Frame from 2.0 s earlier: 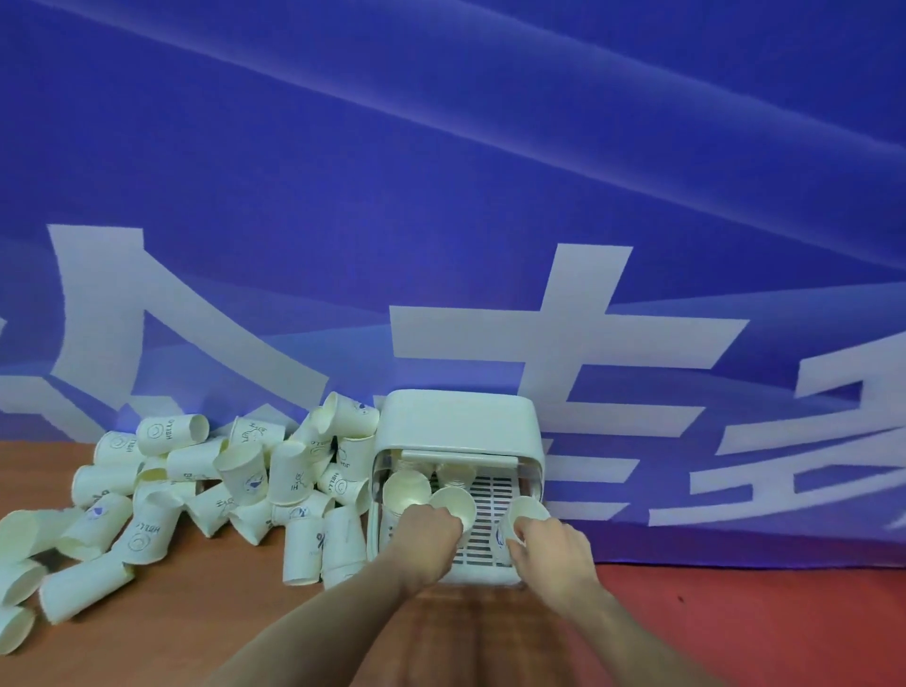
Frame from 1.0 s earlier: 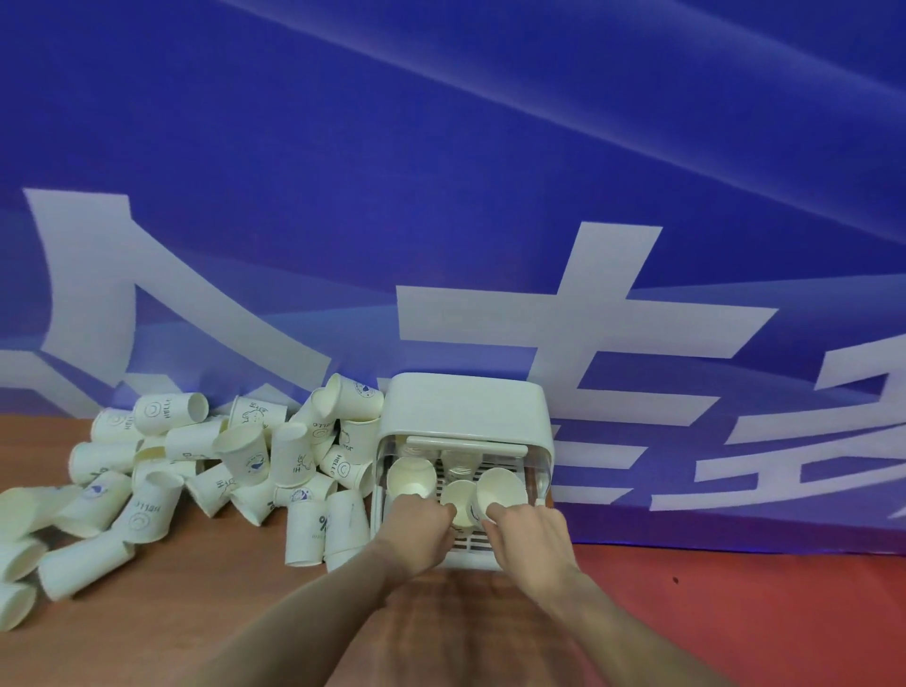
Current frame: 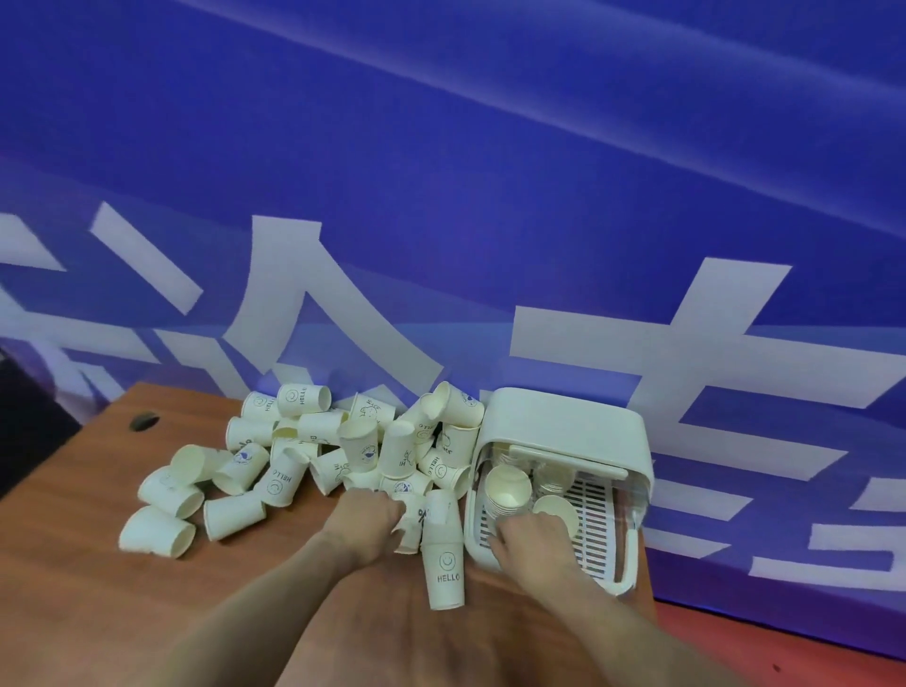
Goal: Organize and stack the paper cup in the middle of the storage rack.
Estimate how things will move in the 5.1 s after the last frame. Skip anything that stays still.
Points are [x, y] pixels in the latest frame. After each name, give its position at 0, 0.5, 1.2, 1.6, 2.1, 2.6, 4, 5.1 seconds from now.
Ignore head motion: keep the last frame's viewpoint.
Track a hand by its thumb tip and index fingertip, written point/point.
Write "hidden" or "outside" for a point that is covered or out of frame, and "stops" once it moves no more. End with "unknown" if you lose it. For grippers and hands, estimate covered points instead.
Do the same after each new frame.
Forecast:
white paper cup with blue logo: [360, 443] [360, 443] [364, 437] [371, 424] [388, 452] [496, 509] [562, 522] hidden
white paper cup with blue logo: [457, 405] [457, 405] [450, 405] [456, 400] [461, 459] [570, 525] [600, 519] [555, 508]
left hand: [402, 525]/[387, 520] [287, 485]/[278, 480] [347, 437]/[349, 431] [357, 429]/[356, 436] [376, 470]/[371, 474] [495, 529]/[474, 530] [524, 535]/[508, 531] [470, 512]/[460, 505]
right hand: [495, 528]/[506, 533] [396, 480]/[411, 484] [455, 415]/[447, 414] [467, 441]/[452, 428] [460, 531]/[471, 525] [564, 541]/[581, 557] [592, 531]/[604, 549] [556, 519]/[566, 523]

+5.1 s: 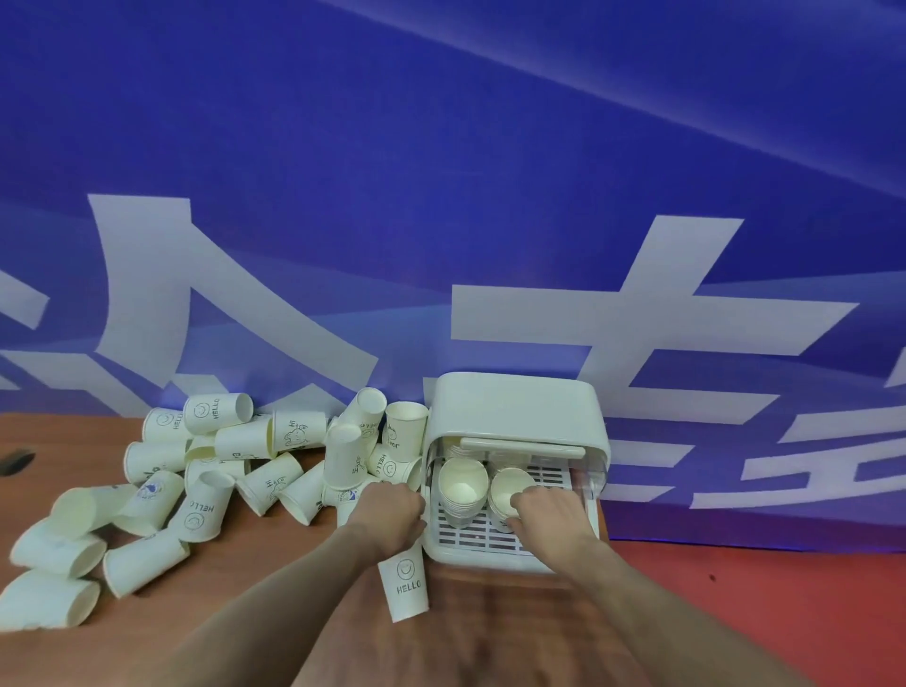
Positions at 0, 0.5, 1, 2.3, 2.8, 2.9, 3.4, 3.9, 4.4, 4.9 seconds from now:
white paper cup with black lettering: [348, 513] [348, 513] [348, 513] [345, 538] [336, 522] [345, 526] [463, 514] [515, 487] [515, 492] [518, 494]
white paper cup: [392, 521] [392, 521] [392, 521] [388, 516] [396, 522] [405, 526] [531, 537] [587, 523] [572, 518] [570, 510]
left hand: [422, 514]/[411, 506] [366, 520]/[355, 507] [233, 533]/[222, 546] [341, 515]/[334, 506] [337, 517]/[331, 510] [346, 522]/[339, 516] [459, 539]/[448, 538] [518, 509]/[496, 509] stops
right hand: [514, 507]/[524, 508] [454, 512]/[467, 516] [358, 518]/[373, 519] [405, 515]/[404, 514] [414, 513]/[427, 521] [423, 521]/[438, 530] [557, 538]/[574, 560] [618, 525]/[635, 546] [601, 521]/[613, 535] [601, 511]/[614, 528]

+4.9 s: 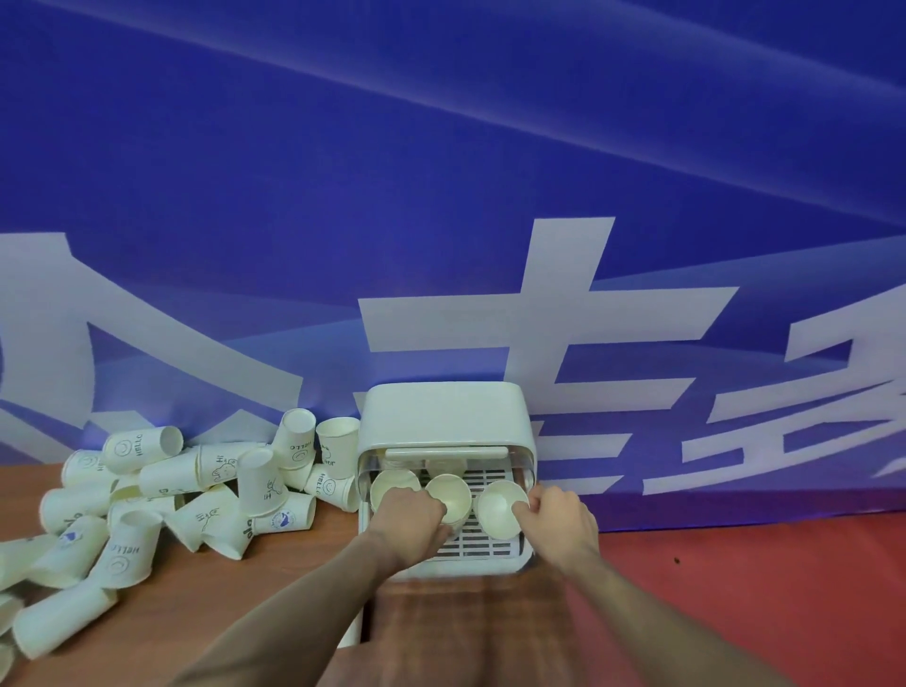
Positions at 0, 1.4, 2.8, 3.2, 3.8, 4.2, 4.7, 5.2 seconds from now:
white paper cup: [500, 510] [445, 499] [445, 500] [445, 500] [445, 500] [445, 500] [445, 500] hidden
white paper cup with black lettering: [170, 475] [170, 475] [170, 475] [185, 467] [175, 448] [237, 484] [371, 507] [440, 482]
white HELLO paper cup: [351, 630] [351, 630] [351, 630] [346, 610] [311, 591] [329, 585] [441, 567] [520, 540]
left hand: [447, 521]/[430, 519] [363, 538]/[346, 543] [169, 518]/[171, 515] [216, 462]/[208, 471] [179, 458]/[178, 470] [210, 511]/[187, 535] [360, 542]/[335, 564] [439, 517]/[423, 522]
right hand: [526, 507]/[538, 522] [468, 492]/[479, 519] [319, 582]/[332, 572] [326, 583]/[341, 568] [306, 581]/[329, 577] [332, 586]/[349, 586] [448, 565]/[464, 569] [527, 544]/[543, 549]

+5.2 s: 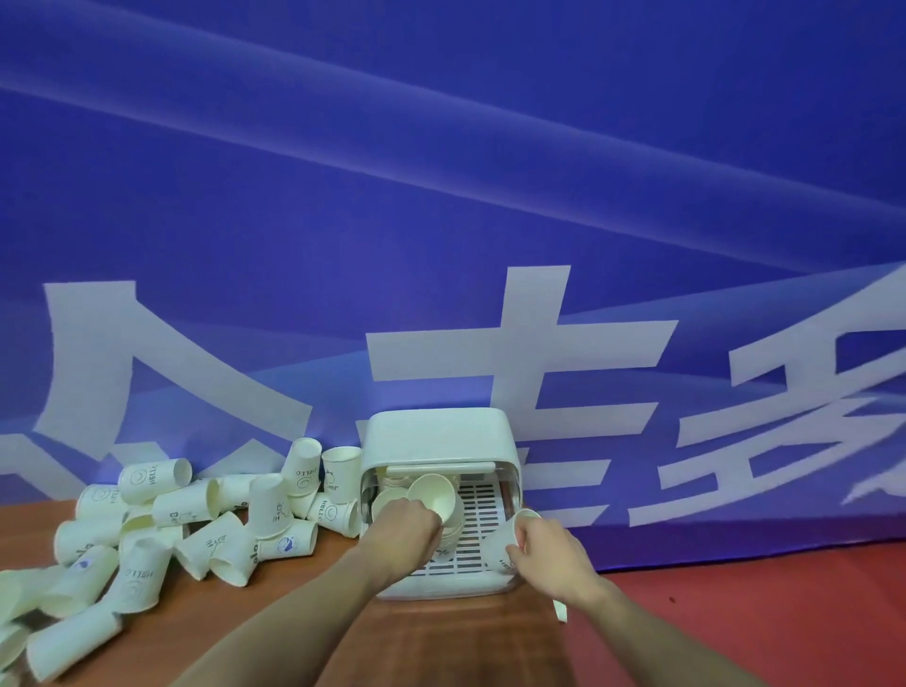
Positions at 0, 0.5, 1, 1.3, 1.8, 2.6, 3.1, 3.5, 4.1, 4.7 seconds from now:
white paper cup with black lettering: [435, 499] [440, 517] [439, 515] [439, 515] [439, 515] hidden hidden hidden hidden hidden
white HELLO paper cup: [507, 543] [505, 537] [499, 530] [483, 509] [451, 506] [442, 511] stops
left hand: [435, 522]/[421, 530] [444, 534]/[429, 535] [432, 526]/[415, 530] [412, 536]/[396, 538] [381, 542]/[369, 538] [382, 522]/[384, 510] [326, 552]/[320, 544] [196, 629]/[183, 621] outside outside
right hand: [513, 545]/[527, 548] [509, 541]/[523, 545] [500, 533]/[511, 549] [481, 529]/[492, 545] [471, 534]/[467, 540] [446, 532]/[451, 529] [414, 540]/[417, 526] [322, 571]/[334, 557] [91, 588]/[112, 568] [8, 583]/[38, 574]

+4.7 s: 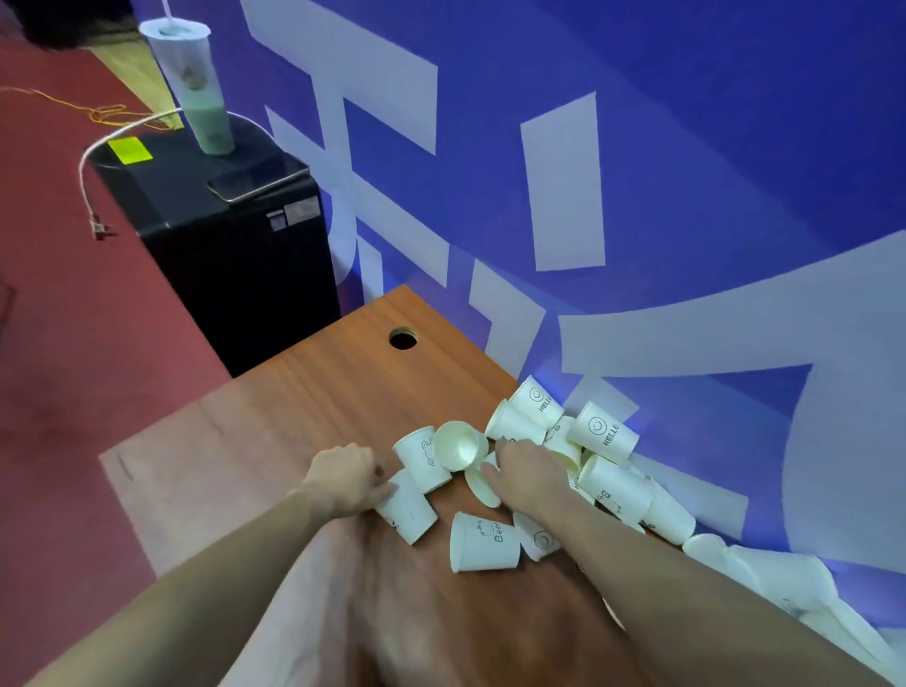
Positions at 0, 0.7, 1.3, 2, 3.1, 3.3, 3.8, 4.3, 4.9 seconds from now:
white paper cup: [405, 507] [414, 504] [531, 640] outside outside outside outside outside hidden
white paper cup: [459, 446] [476, 453] [615, 605] outside outside outside outside outside hidden
left hand: [394, 482]/[376, 480] [395, 499]/[382, 501] [506, 598]/[493, 577] outside outside outside outside outside outside
right hand: [487, 458]/[502, 463] [508, 449]/[514, 465] [667, 630]/[683, 654] outside outside outside outside outside outside

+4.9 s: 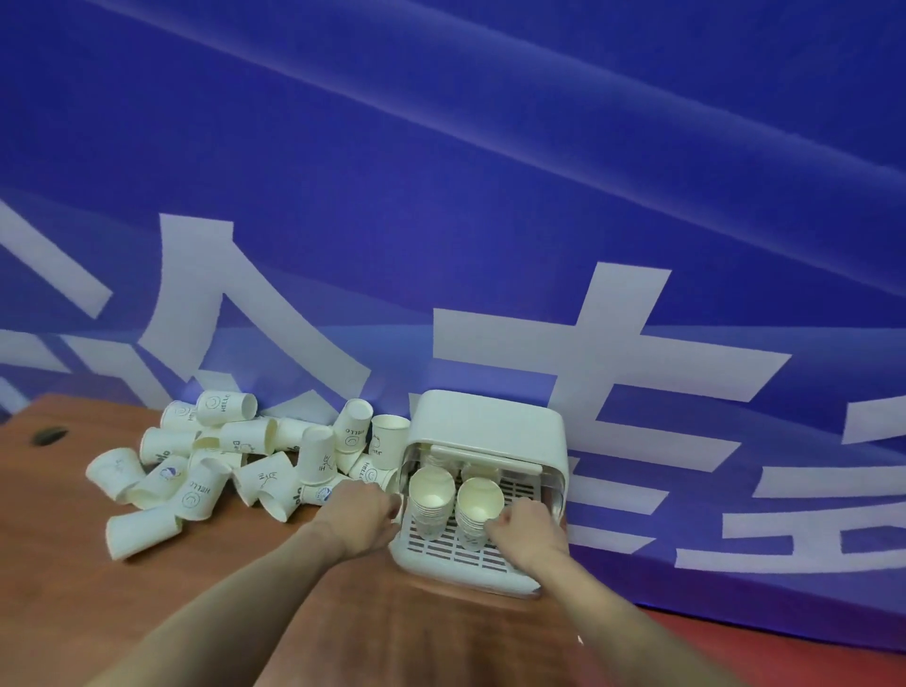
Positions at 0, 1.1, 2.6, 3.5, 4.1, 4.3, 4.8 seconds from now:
white paper cup with black lettering: [143, 531] [143, 531] [133, 521] [251, 516] [460, 523] [504, 513] [535, 525]
white HELLO paper cup: [200, 489] [200, 489] [201, 474] [334, 506] [525, 545] [573, 555] [624, 578]
left hand: [399, 518]/[388, 509] [77, 541]/[71, 544] [118, 521]/[97, 532] [239, 513]/[240, 512] [452, 536]/[432, 536] [501, 529]/[482, 529] [529, 542]/[515, 540]
right hand: [493, 526]/[505, 544] [209, 497]/[212, 501] [208, 476]/[201, 481] [331, 516]/[342, 519] [525, 564]/[539, 585] [576, 569]/[586, 583] [629, 585]/[637, 602]

